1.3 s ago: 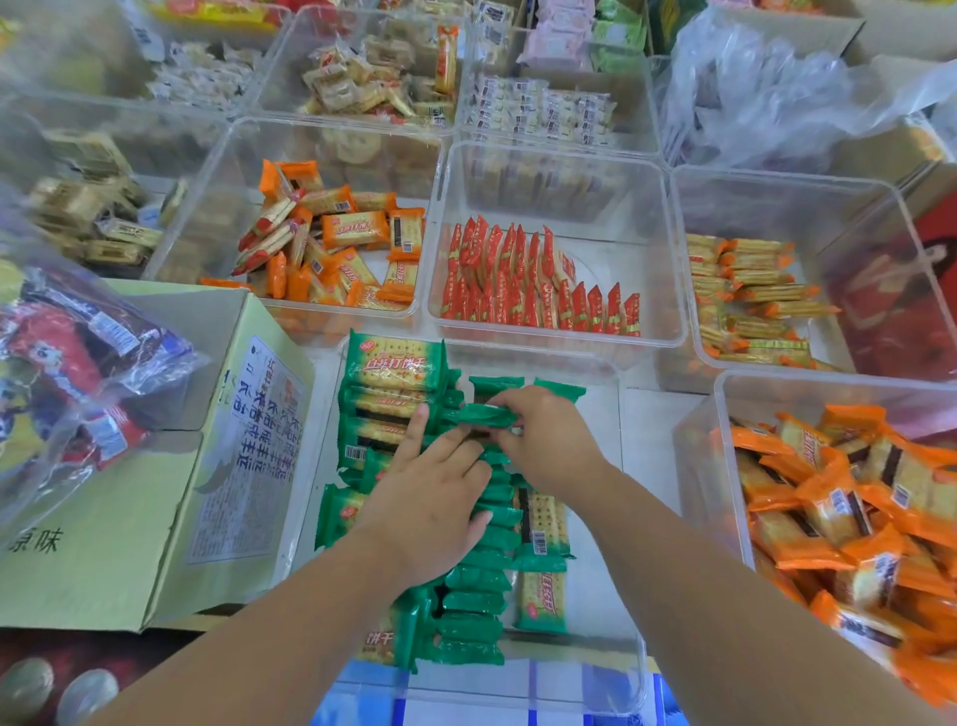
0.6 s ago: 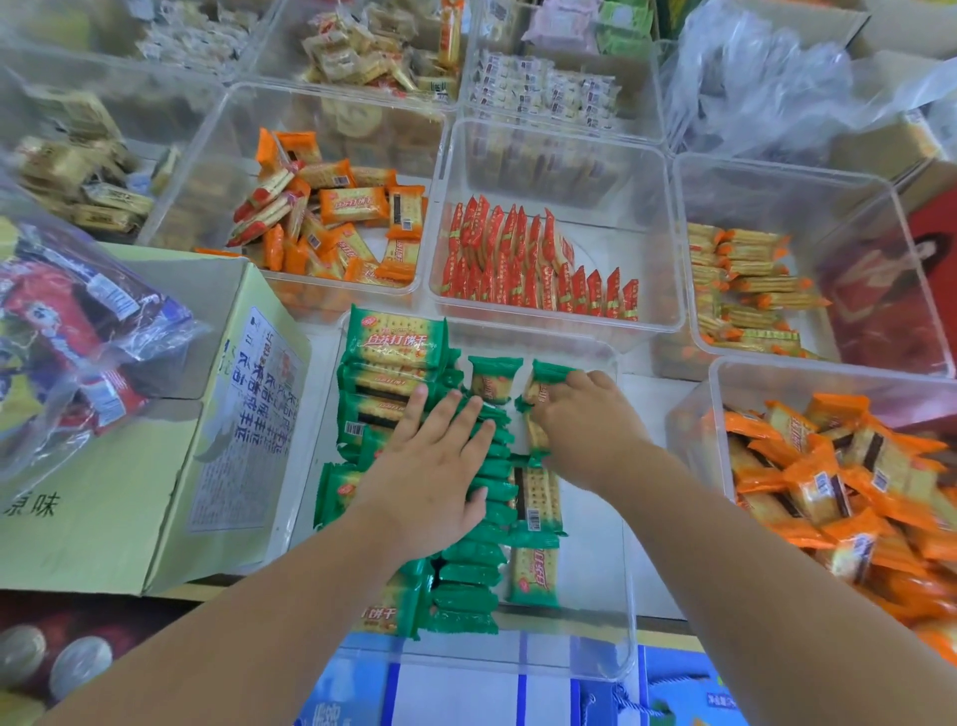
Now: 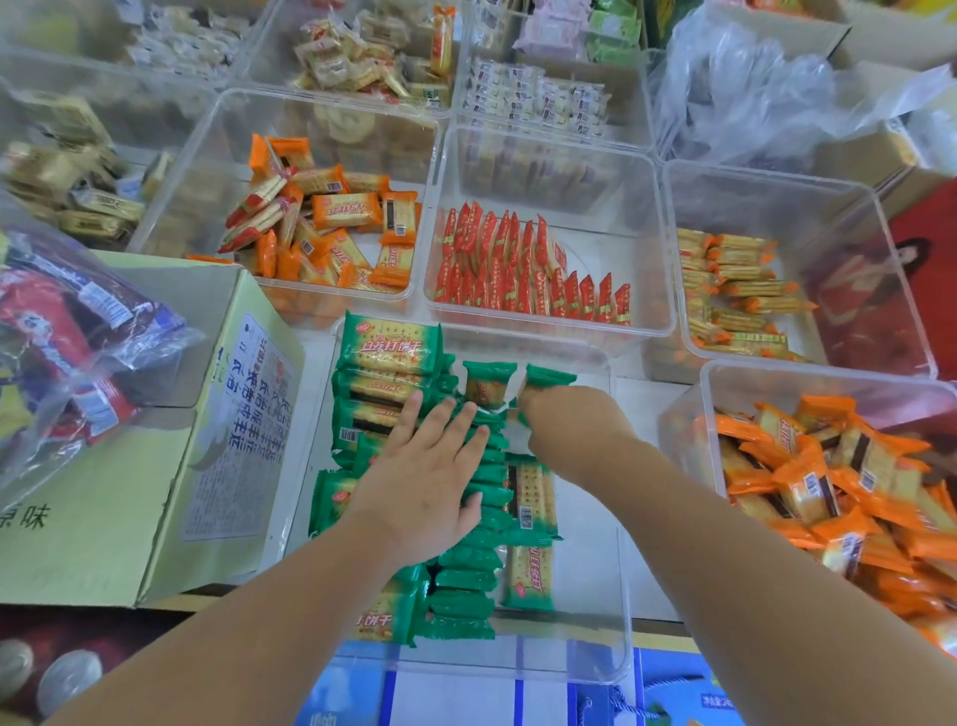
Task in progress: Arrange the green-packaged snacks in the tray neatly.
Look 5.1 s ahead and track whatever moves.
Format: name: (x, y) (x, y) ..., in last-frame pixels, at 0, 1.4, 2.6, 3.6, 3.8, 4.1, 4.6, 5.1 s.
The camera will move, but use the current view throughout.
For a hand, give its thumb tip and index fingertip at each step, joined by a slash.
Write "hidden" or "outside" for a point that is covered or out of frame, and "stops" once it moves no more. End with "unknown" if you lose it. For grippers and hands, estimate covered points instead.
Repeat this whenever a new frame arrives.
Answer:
green cracker packet: (541, 386) (538, 398) (484, 363) (462, 370) stops
left hand: (485, 489)/(479, 420) (505, 480)/(495, 407) (455, 426)/(444, 416) (376, 490)/(299, 410) (368, 487)/(295, 409) (362, 480)/(300, 409) (352, 474)/(301, 410) (353, 471)/(302, 409)
right hand: (550, 427)/(535, 418) (564, 404)/(557, 402) (480, 355)/(491, 381) (467, 358)/(471, 405) (486, 355)/(469, 401) (514, 395)/(489, 410) (518, 443)/(479, 458) (469, 458)/(470, 481)

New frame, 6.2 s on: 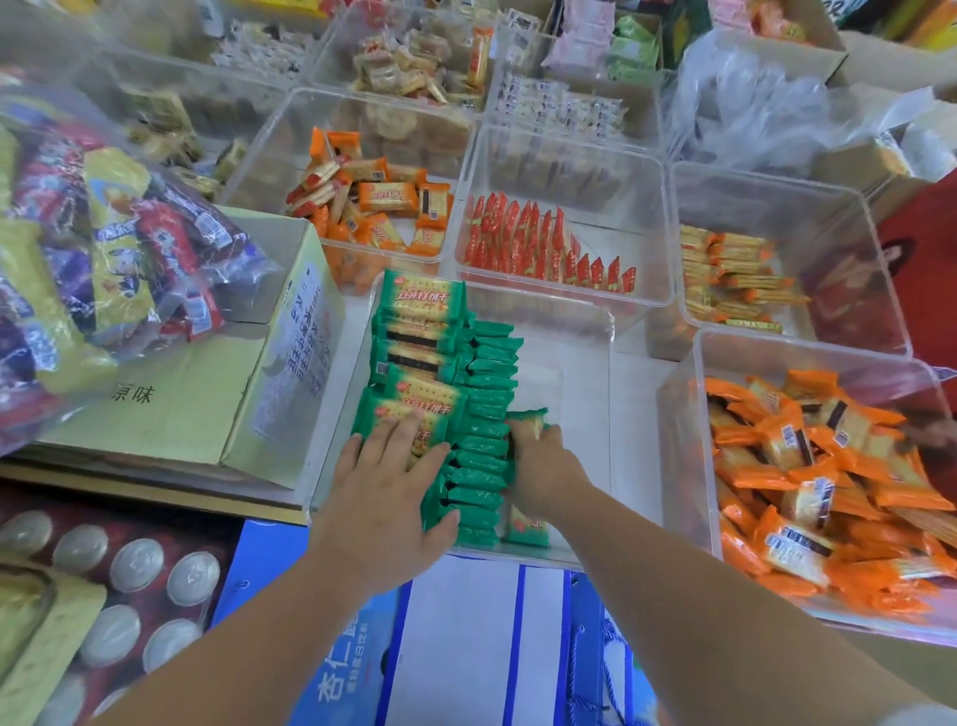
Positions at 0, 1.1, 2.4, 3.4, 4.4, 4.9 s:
green cracker packet: (526, 431) (524, 474) (522, 473) (517, 491) (520, 502) (518, 504)
right hand: (498, 489)/(503, 421) (523, 484)/(561, 428) (513, 507)/(531, 448) (516, 492)/(516, 476) (533, 513)/(519, 484) (516, 523)/(509, 477)

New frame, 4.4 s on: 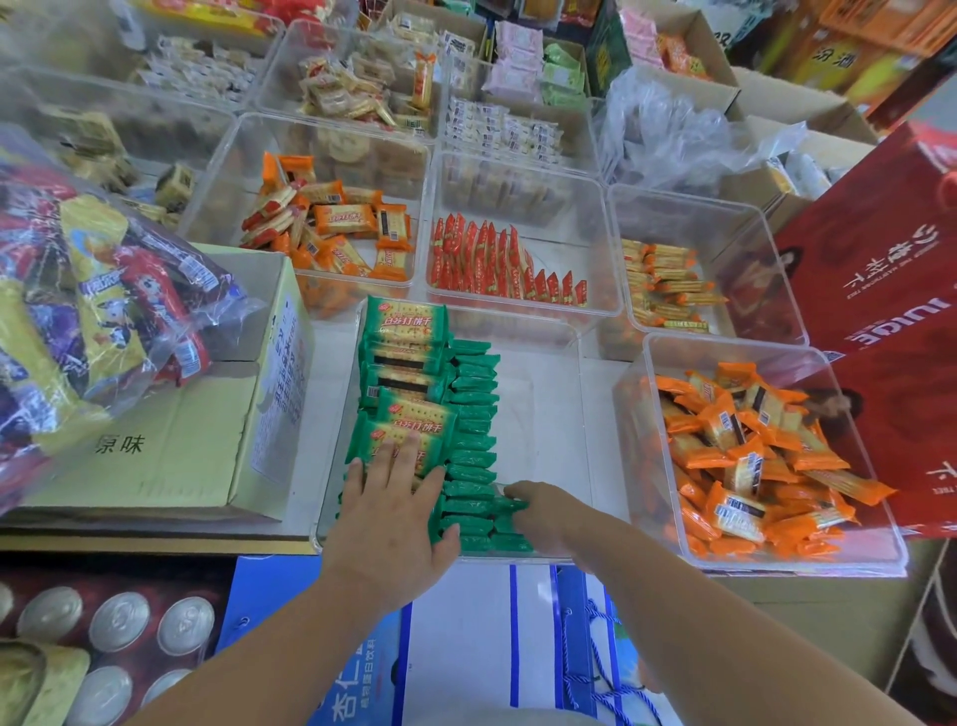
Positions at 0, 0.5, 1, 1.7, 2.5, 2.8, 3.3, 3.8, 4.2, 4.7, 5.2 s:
bunch of green cracker packets: hidden hidden (395, 507) (416, 484) (504, 475) (504, 474) (514, 489) (514, 489) (514, 489) hidden hidden
green cracker packet: hidden hidden (404, 453) (404, 453) (404, 453) (418, 461) (410, 453) (534, 441) (527, 427) (508, 448) (513, 458)
bunch of green cracker packets: (414, 418) (414, 418) (414, 418) (414, 418) (414, 418) (414, 418) (414, 418) (433, 424) (425, 423) (428, 432) (482, 480)
left hand: (453, 521)/(432, 472) (456, 522)/(431, 460) (385, 533)/(344, 472) (408, 514)/(375, 432) (409, 483)/(397, 420) (400, 499)/(399, 460) (403, 481)/(403, 455) (459, 458)/(451, 401) (441, 437)/(418, 366) (422, 447)/(410, 412) (501, 512)/(492, 463)
right hand: (522, 513)/(504, 488) (509, 525)/(497, 482) (403, 521)/(432, 482) (408, 515)/(425, 468) (515, 485)/(509, 457) (497, 485)/(491, 464) (505, 471)/(513, 426) (538, 454)/(531, 446) (547, 439)/(525, 421) (501, 456)/(503, 423) (485, 497)/(476, 451)

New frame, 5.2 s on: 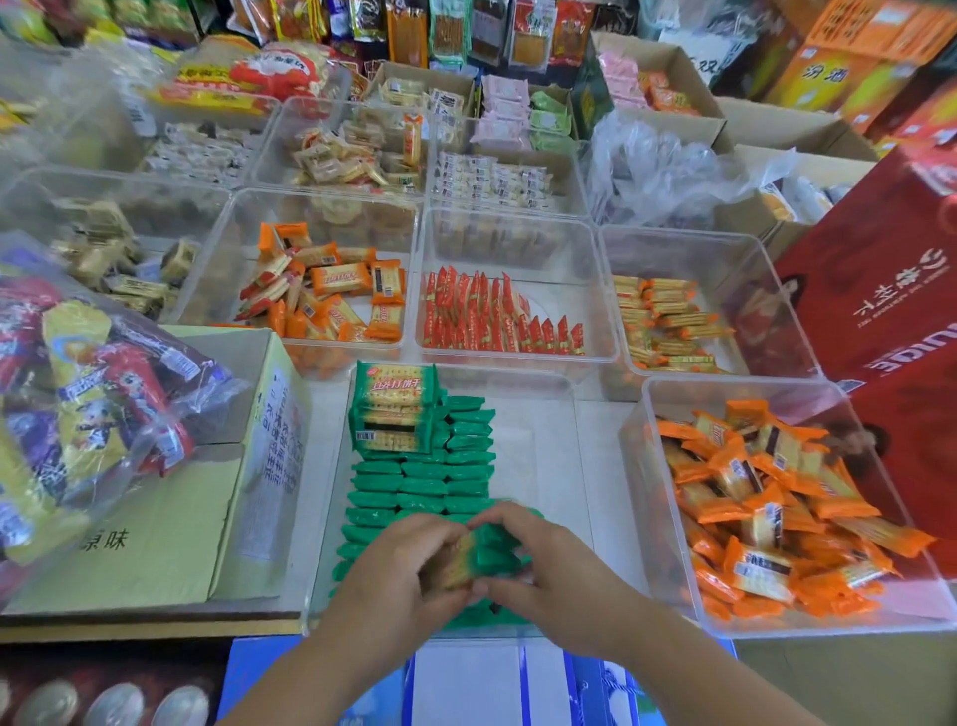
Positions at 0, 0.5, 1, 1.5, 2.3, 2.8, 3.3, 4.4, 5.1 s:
bunch of green cracker packets: (473, 555) (526, 469) (506, 488) hidden hidden hidden hidden hidden hidden
stack of green cracker packets: (395, 392) (395, 392) (395, 392) (392, 395) (439, 398) (507, 438) (514, 453) (507, 467) (512, 472)
green cracker packet: (390, 437) (390, 437) (390, 437) (390, 437) (390, 437) (390, 437) (390, 437) (390, 437) (471, 398)
left hand: (490, 597)/(480, 540) (429, 549)/(367, 470) (428, 550)/(368, 473) (422, 561)/(368, 494) (416, 547)/(371, 477) (417, 548)/(372, 480) (411, 564)/(369, 501) stops
right hand: (473, 578)/(462, 528) (546, 488)/(532, 453) (491, 467)/(499, 432) (404, 382)/(431, 378) (439, 438)/(450, 389) (518, 452)/(518, 419) (494, 419)/(494, 427) (485, 401)/(490, 402) (502, 424)/(492, 395)

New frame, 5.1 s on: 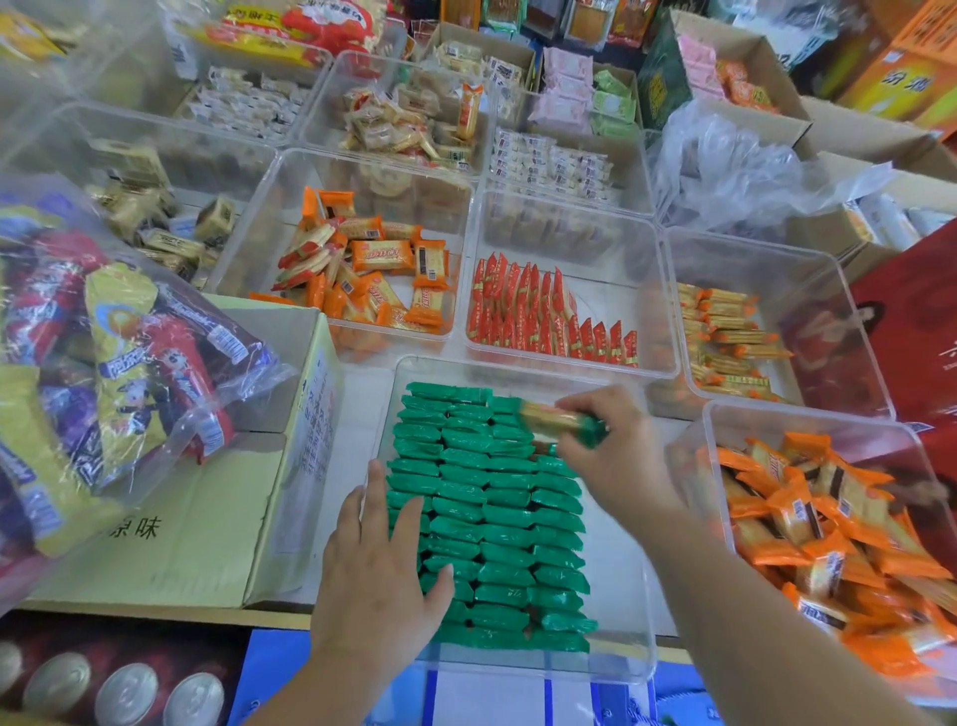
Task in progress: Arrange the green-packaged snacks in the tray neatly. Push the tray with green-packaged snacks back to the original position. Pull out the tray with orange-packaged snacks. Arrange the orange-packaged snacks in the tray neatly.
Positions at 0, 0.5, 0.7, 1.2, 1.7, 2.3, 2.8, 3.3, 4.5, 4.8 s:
green cracker packet: (550, 419) (552, 424) (550, 443) (549, 446) (550, 447) (559, 454) (559, 454) hidden hidden hidden
clear tray of orange snack packets: (822, 536) (822, 536) (822, 536) (822, 536) (822, 536) (822, 536) (822, 536) (822, 536) (867, 544) (879, 547)
left hand: (448, 570)/(411, 504) (453, 568)/(415, 505) (450, 571)/(414, 510) (447, 576)/(410, 514) (443, 577)/(406, 514) (446, 561)/(409, 501) (589, 626)/(539, 564) (868, 686)/(807, 594) (880, 625)/(785, 594) (879, 630)/(783, 588)
right hand: (559, 440)/(554, 408) (558, 433)/(552, 429) (537, 426)/(535, 429) (540, 428)/(529, 430) (543, 426)/(531, 443) (587, 560)/(594, 510) (874, 675)/(874, 654) (936, 681)/(907, 614) (891, 658)/(868, 579) (901, 661)/(864, 584)

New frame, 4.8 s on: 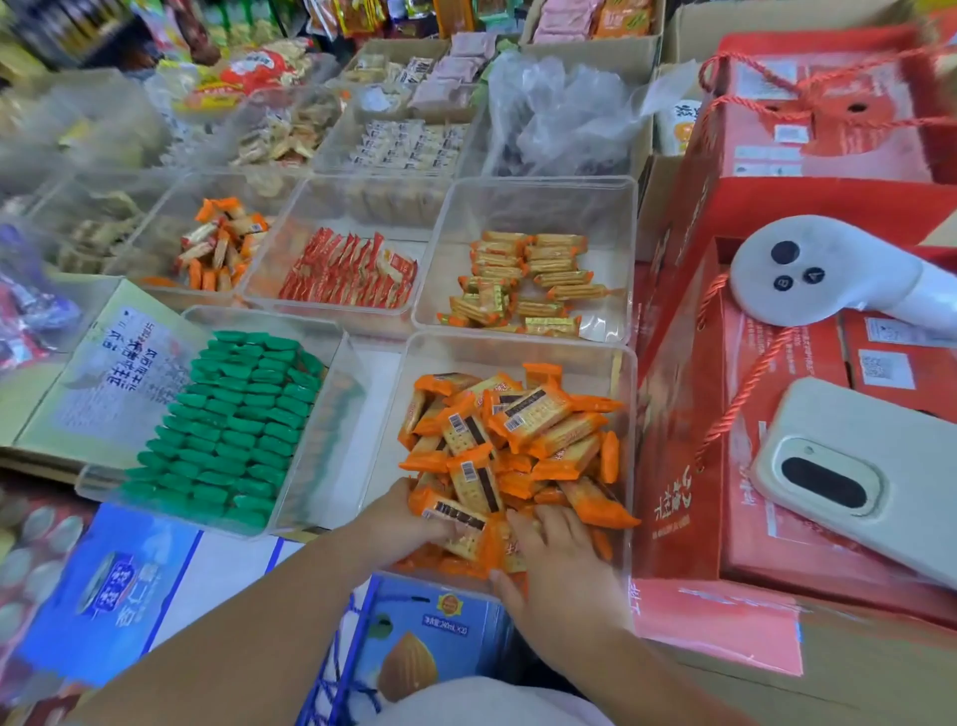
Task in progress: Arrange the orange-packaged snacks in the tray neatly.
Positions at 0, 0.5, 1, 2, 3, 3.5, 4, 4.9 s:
clear tray of orange snack packets: (505, 457) (444, 451) (420, 448) stops
bunch of orange cracker packets: (461, 524) (461, 524) (414, 503) (386, 525) (407, 527) (355, 523) (289, 535) (365, 541)
orange cracker packet: (474, 482) (474, 482) (474, 482) (474, 482) (474, 482) (380, 505) hidden hidden
left hand: (475, 531)/(443, 497) (406, 496)/(380, 489) (385, 530)/(391, 481) (353, 543)/(349, 522) (396, 538)/(409, 511) (311, 523)/(346, 502) (237, 547)/(248, 515) (308, 536)/(343, 513)
right hand: (492, 562)/(510, 497) (424, 545)/(435, 488) (409, 499)/(426, 477) (362, 565)/(364, 509) (487, 426)/(486, 366) (360, 522)/(343, 487) (371, 518)/(362, 491) (370, 508)/(361, 507)

